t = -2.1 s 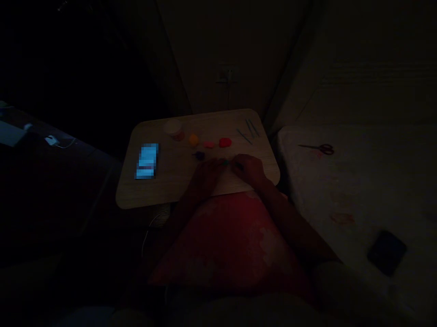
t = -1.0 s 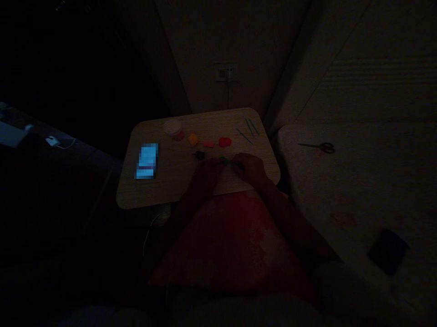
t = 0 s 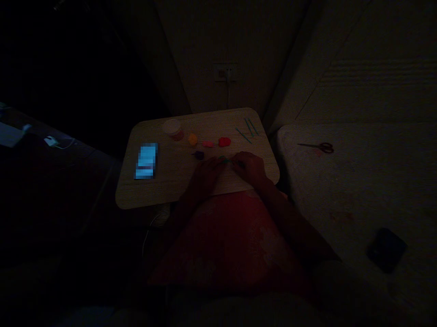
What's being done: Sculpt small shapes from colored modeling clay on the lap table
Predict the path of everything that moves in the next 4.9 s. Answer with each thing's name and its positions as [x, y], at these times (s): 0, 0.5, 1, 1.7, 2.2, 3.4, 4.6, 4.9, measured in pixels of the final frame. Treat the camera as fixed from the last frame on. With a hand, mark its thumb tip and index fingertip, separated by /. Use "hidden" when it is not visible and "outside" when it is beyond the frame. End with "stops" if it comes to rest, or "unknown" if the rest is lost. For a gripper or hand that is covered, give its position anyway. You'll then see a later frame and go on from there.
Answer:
light blue sculpting tool: [231, 160] [232, 160] [233, 160] [234, 159] [240, 151] [247, 158] stops
left hand: [217, 174]/[228, 163] [216, 174]/[228, 162] [214, 172]/[223, 162] [215, 174]/[227, 163] [212, 167]/[216, 162] [220, 175]/[219, 165] [209, 172]/[219, 167] [210, 175]/[217, 176]
right hand: [234, 164]/[231, 162] [234, 164]/[231, 162] [235, 163]/[232, 161] [234, 160]/[231, 160] [241, 154]/[238, 145] [217, 171]/[219, 175] [227, 161]/[224, 157] [226, 162]/[226, 167]

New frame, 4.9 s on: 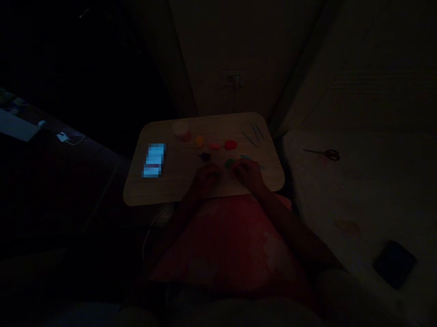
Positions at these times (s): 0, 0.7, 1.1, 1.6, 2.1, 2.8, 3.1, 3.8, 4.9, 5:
left hand: [215, 176]/[222, 178] [218, 170]/[220, 167] [221, 172]/[222, 165] [222, 175]/[225, 169] [215, 169]/[217, 167] [220, 177]/[222, 177] [222, 174]/[219, 182] [222, 175]/[221, 178] [209, 164]/[208, 161] [210, 165]/[207, 162]
right hand: [231, 165]/[231, 170] [228, 170]/[232, 168] [224, 174]/[223, 166] [219, 179]/[221, 174] [234, 162]/[235, 169] [223, 177]/[228, 175] [221, 177]/[226, 183] stops

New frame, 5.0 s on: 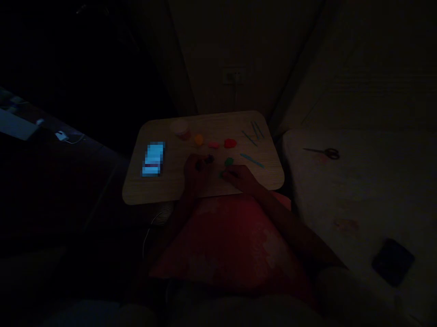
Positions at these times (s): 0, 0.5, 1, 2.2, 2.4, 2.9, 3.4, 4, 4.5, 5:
left hand: [209, 164]/[206, 160] [209, 163]/[208, 163] [203, 161]/[202, 160] [203, 159]/[199, 160] [203, 159]/[200, 162] [223, 173]/[221, 177] [222, 174]/[219, 177] [222, 173]/[219, 176] [222, 173]/[217, 182] [225, 177]/[222, 181]

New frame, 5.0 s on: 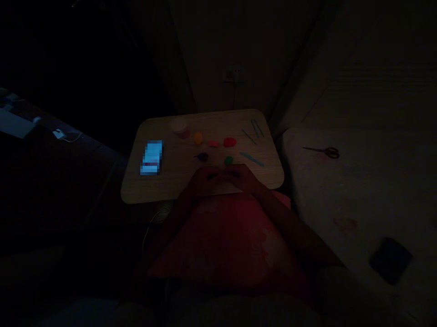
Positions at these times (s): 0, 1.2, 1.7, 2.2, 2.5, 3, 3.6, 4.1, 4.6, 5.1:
left hand: [225, 176]/[221, 180] [224, 175]/[220, 175] [223, 175]/[218, 179] [224, 178]/[222, 181] [224, 178]/[221, 180] [224, 177]/[221, 178] [225, 177]/[217, 181] [221, 171]/[217, 176] [222, 173]/[220, 173] [214, 166]/[214, 171]

